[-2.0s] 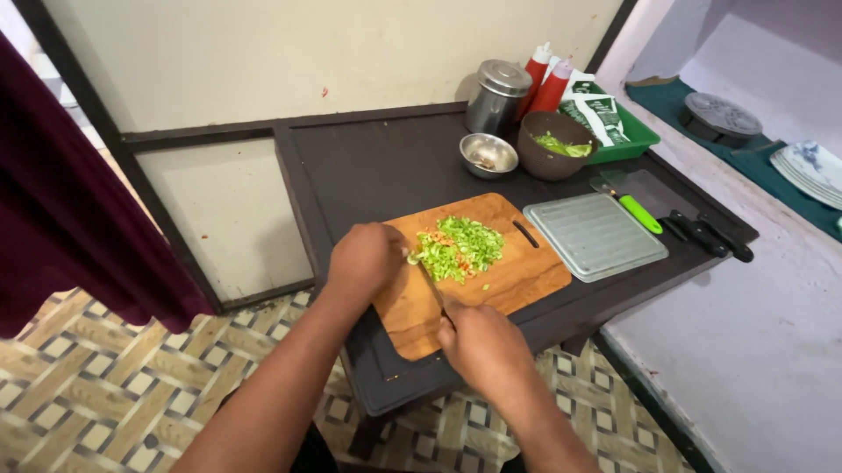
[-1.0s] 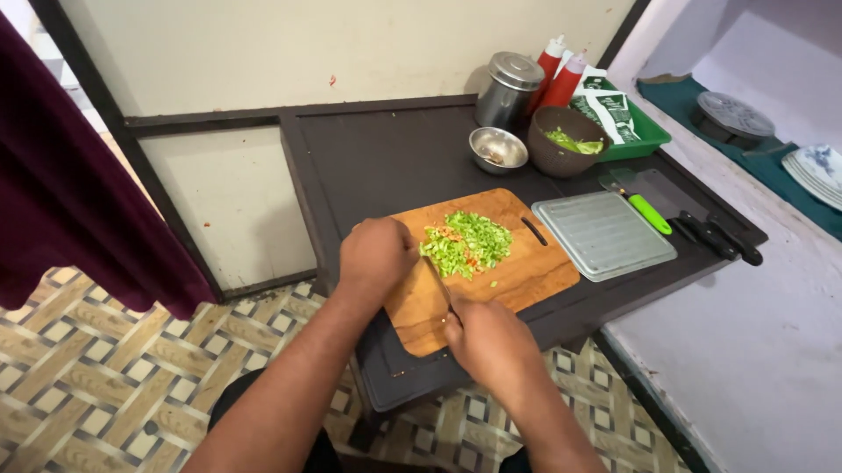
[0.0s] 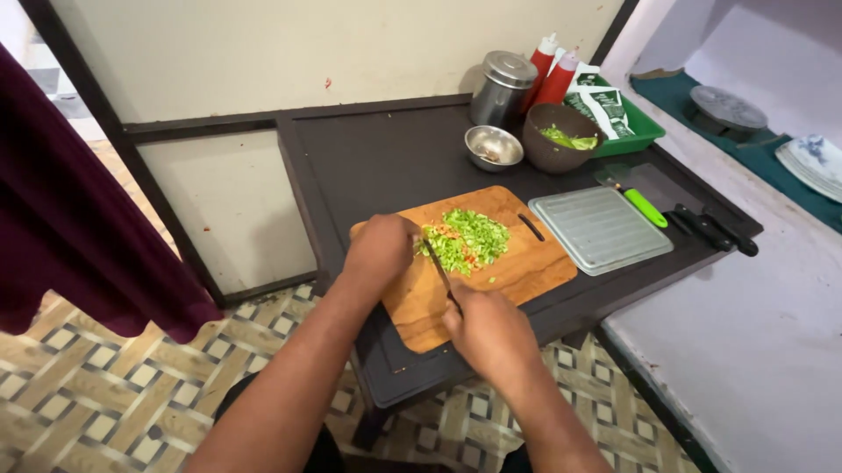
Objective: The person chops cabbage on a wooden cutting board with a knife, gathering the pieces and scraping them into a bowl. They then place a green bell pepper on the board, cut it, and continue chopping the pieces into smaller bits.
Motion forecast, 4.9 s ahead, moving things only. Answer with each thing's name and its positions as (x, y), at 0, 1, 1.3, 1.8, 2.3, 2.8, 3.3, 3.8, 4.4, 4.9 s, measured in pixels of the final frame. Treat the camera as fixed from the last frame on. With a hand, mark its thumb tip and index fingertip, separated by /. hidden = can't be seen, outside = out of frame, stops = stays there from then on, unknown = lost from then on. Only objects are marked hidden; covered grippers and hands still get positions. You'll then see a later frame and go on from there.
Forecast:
black-handled kitchen knife: (445, 281) (439, 267) (428, 265) (433, 277) (420, 259) (433, 275) (420, 262) (473, 310) (510, 291) (518, 244)
left hand: (404, 239)/(411, 236) (418, 252)/(398, 249) (413, 250)/(409, 246) (416, 253)/(405, 240) (398, 240)/(401, 241) (406, 243)/(402, 241) (403, 242)/(405, 245) (411, 253)/(418, 255) (415, 265)/(414, 251) (405, 268)/(409, 248)
right hand: (444, 309)/(448, 291) (444, 290)/(449, 274) (435, 290)/(439, 272) (436, 296)/(445, 289) (425, 280)/(428, 266) (433, 295)/(442, 287) (427, 282)/(426, 266) (484, 324)/(482, 298) (530, 301)/(520, 284) (531, 259)/(527, 244)

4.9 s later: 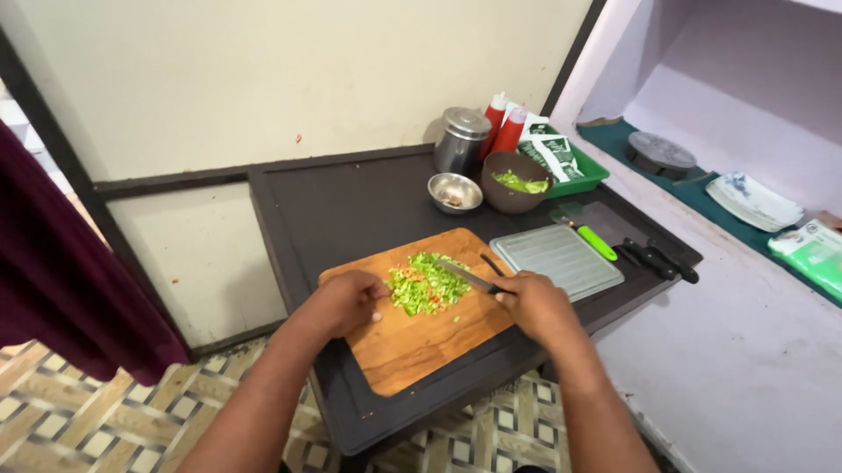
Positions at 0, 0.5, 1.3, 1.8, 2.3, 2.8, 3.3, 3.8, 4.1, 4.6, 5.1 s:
dark brown bowl: (514, 183) (514, 183) (528, 176) (530, 196) (527, 195) stops
rounded green bell pepper piece: hidden hidden hidden (529, 210) (529, 207) (531, 172) (527, 174) (548, 203) (555, 262) (541, 268) (536, 273)
narrow green bell pepper piece: (535, 187) (535, 187) (535, 187) (535, 187) (543, 189) (563, 157) (562, 158) (599, 172) (624, 212) (605, 241) (631, 251)
left hand: (378, 313)/(381, 294) (389, 297)/(387, 285) (520, 206)/(513, 187) (526, 205)/(510, 200) (525, 215)/(509, 192) (530, 187)/(522, 166) (523, 184)/(526, 164) (552, 196)/(541, 192) (562, 258)/(549, 250) (542, 255)/(539, 241) (452, 260)/(443, 251)
right hand: (498, 298)/(494, 284) (483, 274)/(490, 271) (543, 194)/(548, 185) (551, 207)/(556, 204) (543, 208)/(550, 201) (551, 179)/(561, 170) (550, 176)/(555, 167) (586, 191)/(580, 188) (595, 233)/(597, 229) (551, 258)/(558, 250) (524, 271)/(531, 261)

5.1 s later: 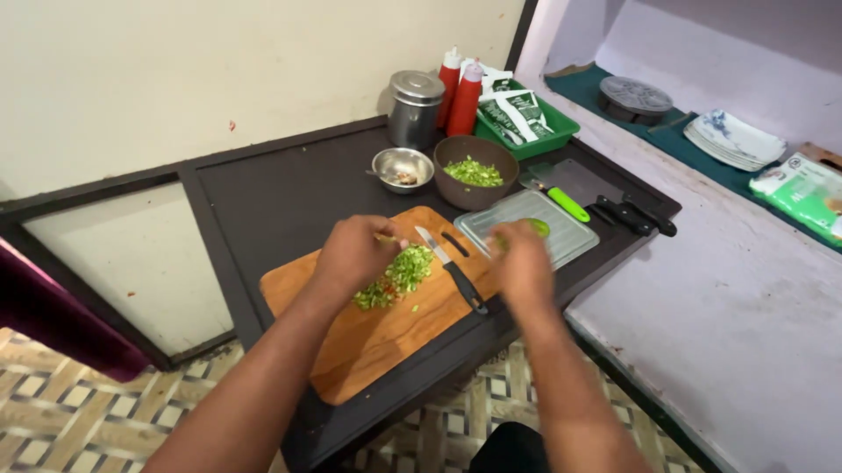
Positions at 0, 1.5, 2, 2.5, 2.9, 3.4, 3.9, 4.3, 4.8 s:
left hand: (405, 244)/(396, 234) (437, 212)/(442, 216) (217, 294)/(226, 291) (90, 296)/(57, 271) (220, 290)/(206, 250) (359, 264)/(347, 212) (324, 367)/(295, 331) (326, 279)/(315, 269) (325, 275)/(313, 251)
right hand: (486, 243)/(493, 232) (441, 216)/(442, 201) (219, 296)/(218, 282) (159, 302)/(146, 277) (206, 299)/(210, 277) (368, 238)/(394, 198) (443, 293)/(464, 274) (447, 276)/(467, 268) (482, 204)/(490, 185)

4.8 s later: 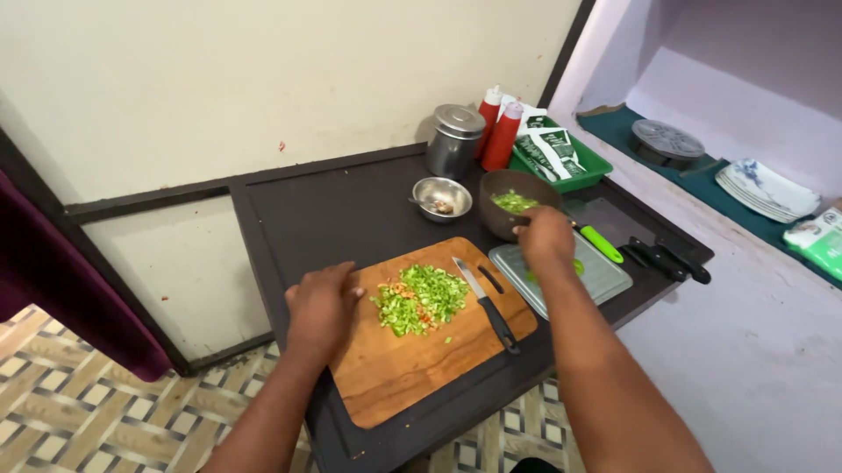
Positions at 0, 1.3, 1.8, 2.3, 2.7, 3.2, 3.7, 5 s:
black-handled kitchen knife: (487, 305) (451, 287) (500, 279) (492, 301) stops
wooden cutting board: (421, 327) (421, 327) (421, 327) (421, 327) (415, 320) (411, 309) (357, 345) (248, 194)
dark brown bowl: (517, 202) (332, 223) (332, 223) (332, 223) (332, 223) (332, 223) (332, 223) (349, 239)
pile of chopped green and orange vegetables: (421, 300) (421, 300) (421, 300) (421, 300) (421, 300) (409, 281) (353, 304) (244, 166)
left hand: (359, 290)/(348, 265) (348, 288)/(311, 241) (349, 288)/(314, 248) (357, 284)/(349, 280) (372, 267)/(344, 266) (373, 250)/(351, 255) (308, 274)/(303, 302) (189, 145)/(158, 169)
right hand: (515, 232)/(524, 214) (456, 287)/(466, 264) (518, 305)/(521, 296) (451, 374)/(478, 349) (448, 362)/(476, 331) (453, 358)/(471, 325) (495, 330)/(497, 313) (391, 266)/(388, 253)

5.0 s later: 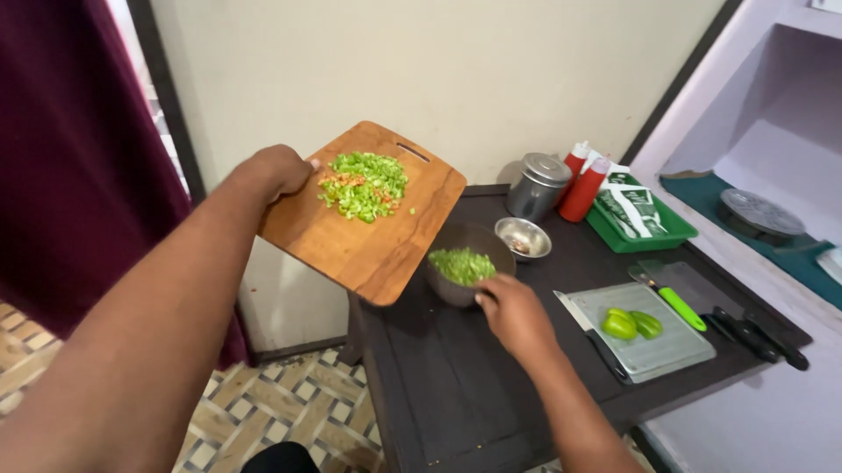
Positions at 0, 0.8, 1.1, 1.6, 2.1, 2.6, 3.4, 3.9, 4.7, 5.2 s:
wooden cutting board: (364, 210) (455, 269) (458, 269) (428, 247) (424, 247) (445, 249) (443, 246) (441, 243) (436, 236) (428, 237)
dark brown bowl: (468, 264) (522, 322) stops
pile of chopped green and orange vegetables: (363, 185) (456, 236) (453, 237) (441, 232) (428, 232) (435, 223) (506, 311) hidden hidden hidden
left hand: (319, 161)/(288, 177) (420, 201)/(392, 208) (425, 201)/(397, 210) (402, 187)/(376, 181) (396, 182)/(365, 186) (416, 179)/(392, 188) (415, 168)/(392, 178) (402, 171)/(400, 175) (399, 164)/(397, 169) (409, 158)/(400, 167)
right hand: (480, 296)/(478, 283) (465, 205)/(462, 178) (445, 230)/(443, 196) (471, 260)/(472, 243) (512, 301)/(514, 289) (426, 212)/(428, 192) (512, 284)/(514, 277) (427, 166)/(426, 157) (499, 225)/(497, 214) (481, 220)/(484, 215)

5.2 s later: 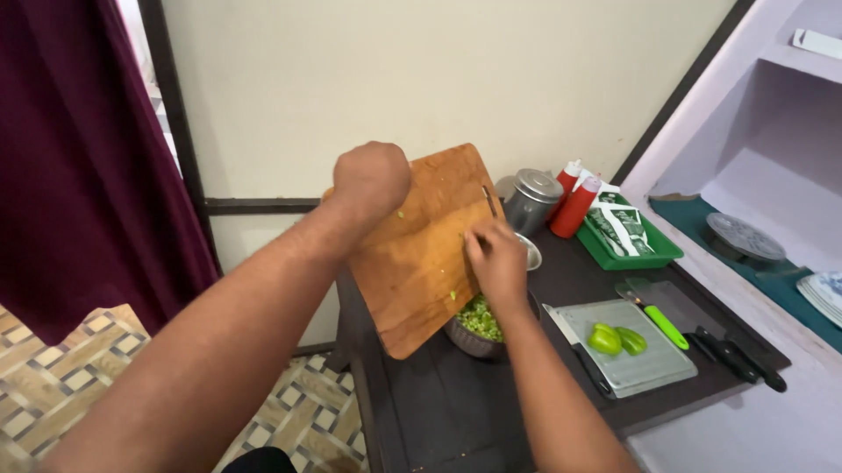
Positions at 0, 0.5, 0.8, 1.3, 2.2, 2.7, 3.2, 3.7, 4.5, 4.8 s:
wooden cutting board: (416, 250) (416, 248) (427, 241) (428, 255) (369, 212) (274, 311) (420, 386) (487, 395) (478, 370) (478, 370)
dark brown bowl: (484, 325) (484, 325) (484, 325) (484, 325) (484, 325) (471, 300) (435, 247) (446, 254) stops
left hand: (400, 172)/(391, 180) (389, 174)/(388, 179) (399, 174)/(396, 179) (399, 174)/(398, 178) (325, 126)/(302, 143) (225, 219)/(227, 246) (383, 292)/(368, 302) (456, 310)/(439, 312) (444, 292)/(434, 278) (444, 293)/(435, 281)
right hand: (468, 233)/(472, 228) (468, 231)/(465, 219) (452, 286)/(456, 279) (422, 231)/(411, 212) (425, 346)/(419, 335) (480, 334)/(497, 320) (538, 274)/(531, 264) (476, 264)/(483, 244) (445, 236)/(442, 222) (448, 260)/(439, 250)

